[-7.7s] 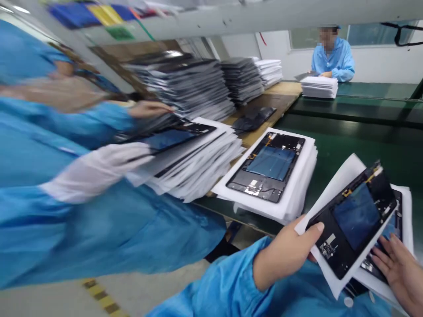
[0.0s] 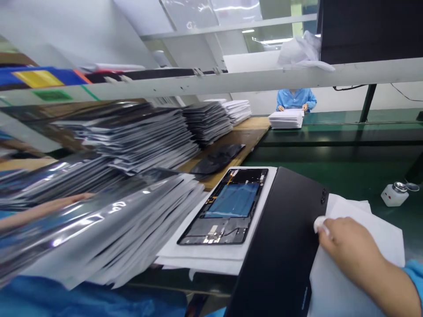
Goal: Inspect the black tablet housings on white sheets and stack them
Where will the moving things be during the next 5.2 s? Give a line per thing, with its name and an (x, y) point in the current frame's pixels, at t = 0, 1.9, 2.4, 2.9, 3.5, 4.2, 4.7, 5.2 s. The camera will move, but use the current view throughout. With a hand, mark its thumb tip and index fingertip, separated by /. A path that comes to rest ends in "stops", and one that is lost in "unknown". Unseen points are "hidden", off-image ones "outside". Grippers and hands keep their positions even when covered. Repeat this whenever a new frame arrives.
black tablet housing: hidden hidden hidden (333, 258) (335, 254) (334, 258) (346, 259) (336, 270)
white protective sheet: (350, 277) (350, 277) (346, 237) outside outside outside outside (358, 230)
small white wiping cloth: (321, 224) (401, 180) (405, 184) stops
right hand: (325, 221)/(326, 231) (402, 186)/(397, 185) (386, 209)/(369, 208) (356, 248)/(348, 244) (359, 247)/(357, 239) (357, 255)/(361, 252) (374, 254)/(374, 251) (364, 265)/(364, 256)

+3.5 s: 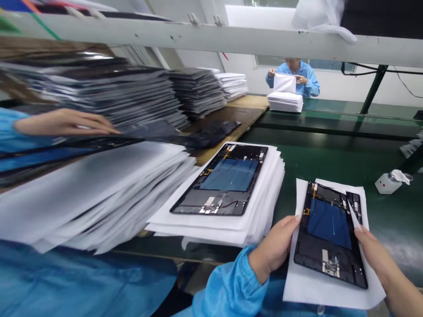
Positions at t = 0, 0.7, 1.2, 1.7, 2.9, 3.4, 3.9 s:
black tablet housing: (329, 233) (328, 237) (339, 239) (329, 248) (246, 205) (223, 190) (216, 189)
white protective sheet: (327, 289) (328, 298) (336, 299) (352, 215) (291, 216) (213, 239) (247, 211)
left hand: (304, 218)/(308, 224) (305, 223)/(313, 226) (305, 225)/(309, 226) (310, 224)/(311, 223) (198, 195)/(208, 190) (193, 181)/(201, 182) (300, 234)/(298, 227)
right hand: (352, 229)/(349, 223) (351, 235)/(352, 234) (365, 235)/(364, 234) (357, 244)/(354, 238) (277, 214)/(286, 201) (246, 201)/(255, 192) (363, 220)/(366, 219)

